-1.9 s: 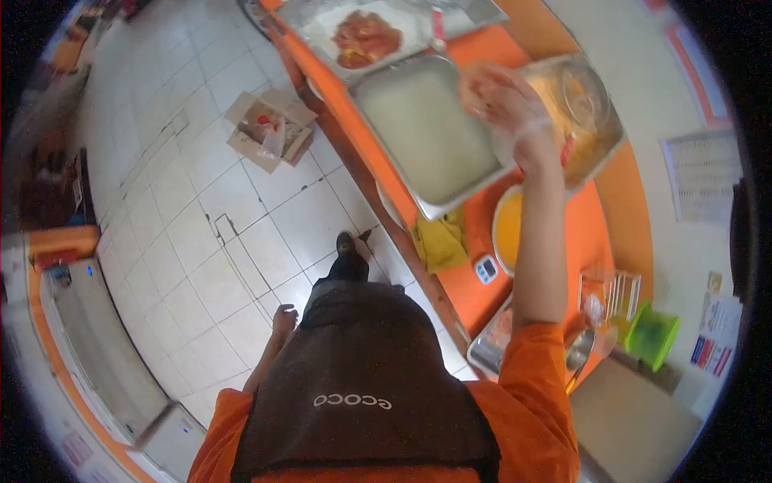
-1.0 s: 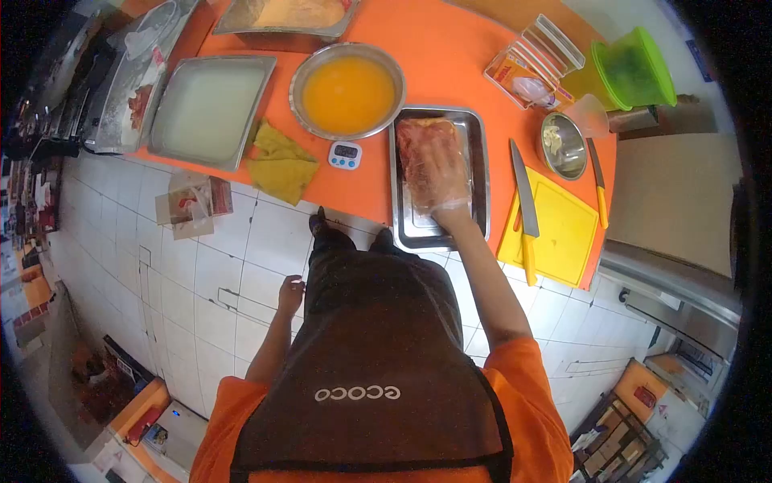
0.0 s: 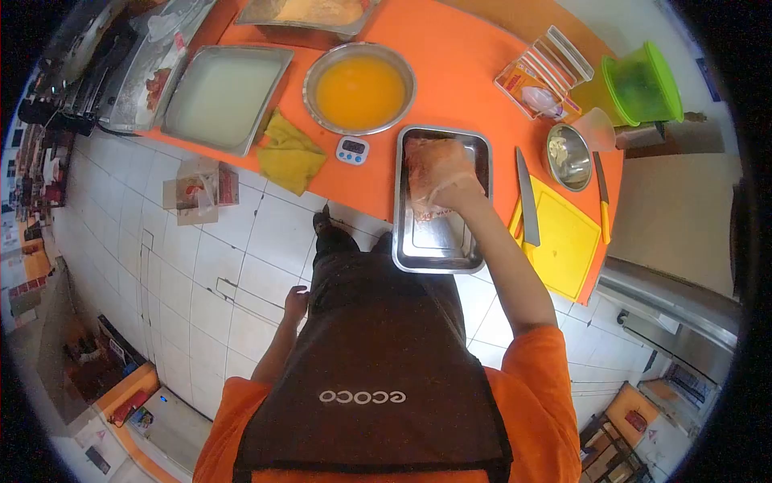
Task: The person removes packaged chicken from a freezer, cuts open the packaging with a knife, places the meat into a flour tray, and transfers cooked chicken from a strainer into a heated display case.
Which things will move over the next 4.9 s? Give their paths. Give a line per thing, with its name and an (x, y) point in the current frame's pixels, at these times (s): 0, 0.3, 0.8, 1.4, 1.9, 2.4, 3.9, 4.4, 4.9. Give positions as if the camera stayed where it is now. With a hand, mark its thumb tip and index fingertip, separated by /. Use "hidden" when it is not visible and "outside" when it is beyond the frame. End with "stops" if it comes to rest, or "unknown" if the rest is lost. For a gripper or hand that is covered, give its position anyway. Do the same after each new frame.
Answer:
clear plastic chicken bag with red print: (434, 176) (434, 176) (442, 181) (450, 213) (457, 215) (455, 213) (436, 184) stops
bunch of raw chicken pieces: (431, 165) (430, 161) (436, 175) (442, 213) (454, 214) (487, 223) (474, 199) (378, 120) (163, 55)
left hand: (307, 293)/(305, 287) (306, 295)/(304, 288) (306, 243)/(302, 235) (403, 210)/(398, 183) (417, 194)/(412, 186) (413, 187)/(405, 182) (367, 180)/(363, 164) (225, 260)/(223, 255) (214, 282)/(214, 279)
right hand: (428, 169)/(425, 154) (427, 173)/(429, 162) (440, 186)/(430, 182) (450, 201)/(432, 194) (472, 202)/(447, 196) (491, 235)/(479, 205) (468, 187)/(456, 162) (309, 121)/(320, 100) (136, 63)/(139, 60)

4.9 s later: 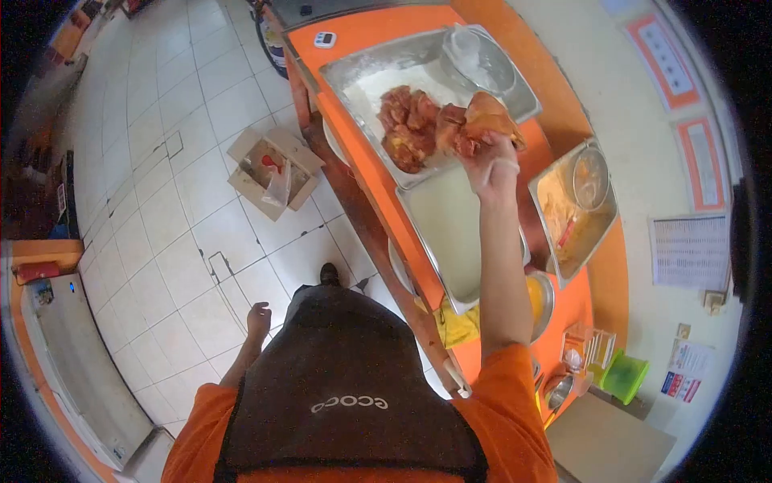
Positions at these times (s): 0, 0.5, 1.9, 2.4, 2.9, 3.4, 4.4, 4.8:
clear plastic chicken bag with red print: (505, 380) (505, 380) (505, 380) (497, 371) (520, 379) (329, 175) (276, 167) (276, 167)
bunch of raw chicken pieces: (478, 126) (426, 109) (416, 106) stops
left hand: (268, 312)/(266, 306) (262, 315)/(261, 310) (314, 306)/(316, 300) (377, 366)/(380, 359) (302, 376)/(302, 369) (234, 362)/(231, 356) (271, 309)/(272, 299) (457, 394)/(464, 385)
right hand: (492, 132)/(481, 115) (438, 82)/(437, 76) (586, 401)/(585, 392) (506, 396)/(510, 392) (536, 407)/(540, 401) (329, 215)/(333, 205) (523, 382)/(517, 353) (533, 411)/(532, 395)

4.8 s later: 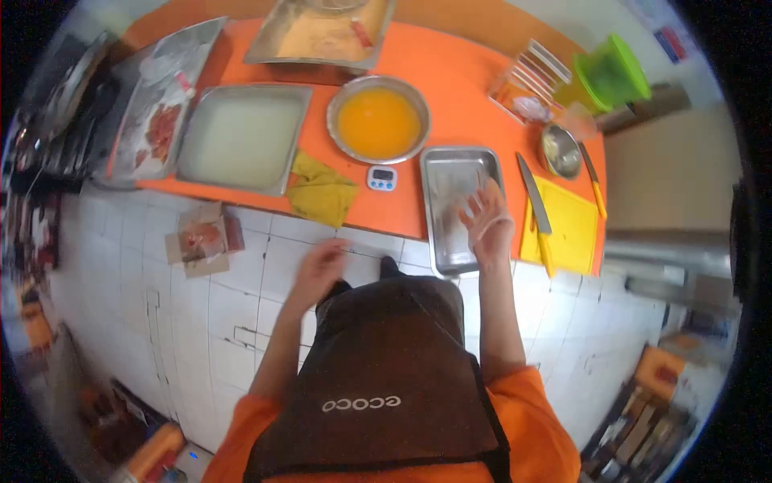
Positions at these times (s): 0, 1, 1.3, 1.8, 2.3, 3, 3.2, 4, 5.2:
left hand: (345, 262)/(348, 245) (493, 187)/(486, 176) (482, 187)/(485, 180) (317, 249)/(347, 238) (152, 348)/(164, 327) (85, 339)/(92, 328) (80, 327)/(87, 319) (51, 231)/(59, 226) (90, 220)/(99, 218)
right hand: (503, 196)/(491, 181) (488, 194)/(479, 173) (488, 205)/(481, 197) (472, 228)/(473, 232) (239, 280)/(245, 277) (160, 266)/(169, 267) (97, 265)/(100, 264) (78, 206)/(82, 207) (134, 308)/(139, 310)

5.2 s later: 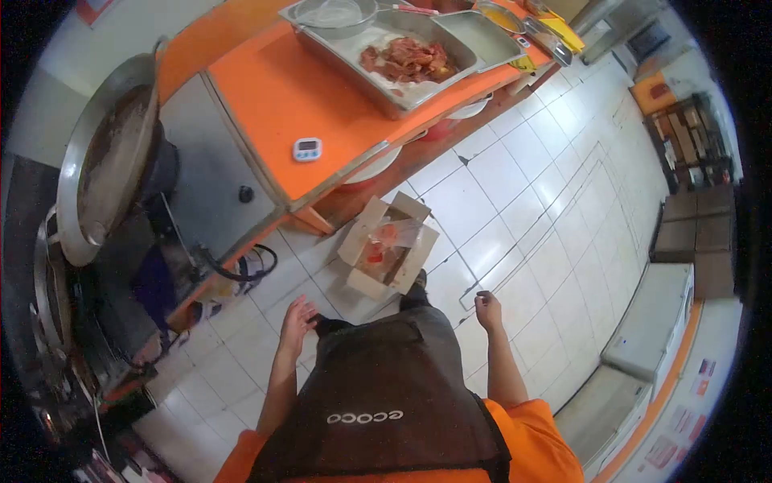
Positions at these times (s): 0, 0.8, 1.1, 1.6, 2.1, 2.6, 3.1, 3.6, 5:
left hand: (299, 304)/(302, 296) (426, 214)/(408, 201) (424, 117)/(415, 106) (396, 42)/(384, 34) outside outside (423, 4)/(418, 3) (431, 18)/(424, 11) (427, 32)/(413, 22)
right hand: (477, 297)/(479, 296) (515, 235)/(512, 233) (522, 143)/(516, 141) outside/(346, 1) outside outside outside (384, 23)/(386, 25) (395, 7)/(389, 13)

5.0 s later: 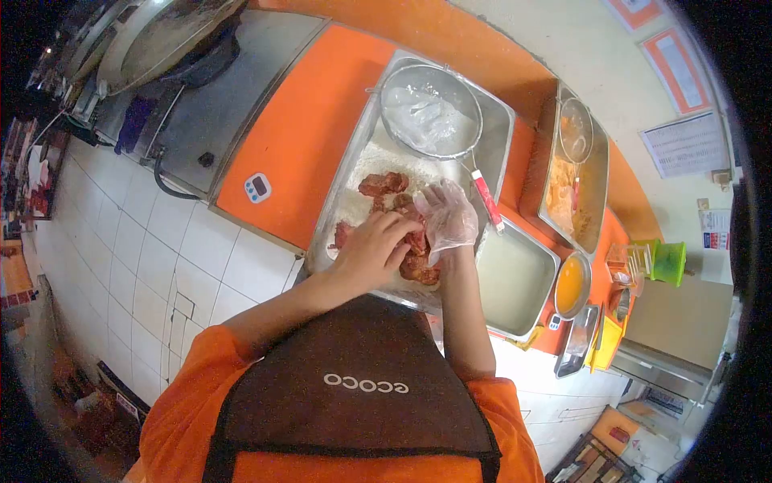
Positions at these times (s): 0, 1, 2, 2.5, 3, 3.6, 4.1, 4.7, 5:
long-handled strainer of fried chicken: hidden hidden (77, 86) (77, 86) (77, 86) (76, 86) (86, 76) (57, 132) (38, 179)
left hand: (409, 251)/(417, 226) (461, 110)/(457, 117) (127, 356)/(140, 335) (92, 315)/(88, 312) (115, 325)/(118, 330) (57, 251)/(59, 252) (50, 226)/(52, 226) (55, 243)/(56, 244) (47, 254)/(48, 256)
right hand: (450, 184)/(445, 179) (462, 245)/(460, 215) (241, 289)/(250, 288) (217, 270)/(223, 273) (53, 177)/(57, 176) (48, 120)/(47, 124) (55, 124)/(54, 126) (30, 185)/(34, 180) (21, 208)/(24, 205)

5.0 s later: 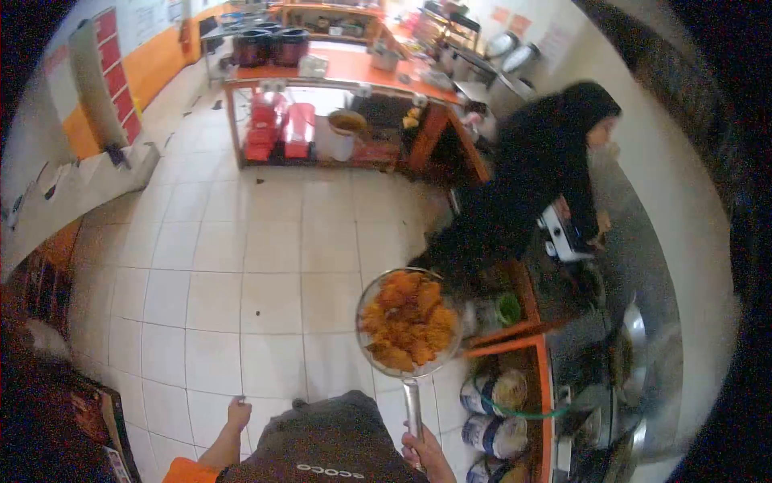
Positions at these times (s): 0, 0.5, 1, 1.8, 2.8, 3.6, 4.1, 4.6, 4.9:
long-handled strainer of fried chicken: (409, 321) (223, 189) (192, 129) (214, 70) (289, 41) (349, 35) (385, 29) (423, 32) (426, 36)
left hand: (249, 406)/(245, 400) (162, 339)/(159, 335) (139, 251)/(137, 248) (152, 129)/(148, 133) (226, 55)/(225, 57) (295, 35)/(295, 36) (343, 28)/(344, 29) (353, 37)/(353, 37) (358, 32)/(358, 33)
right hand: (403, 436)/(406, 426) (225, 228)/(230, 231) (184, 128)/(189, 131) (202, 63)/(204, 66) (270, 31)/(270, 32) (330, 23)/(329, 24) (367, 19)/(367, 21) (405, 25)/(405, 26) (410, 29)/(410, 29)

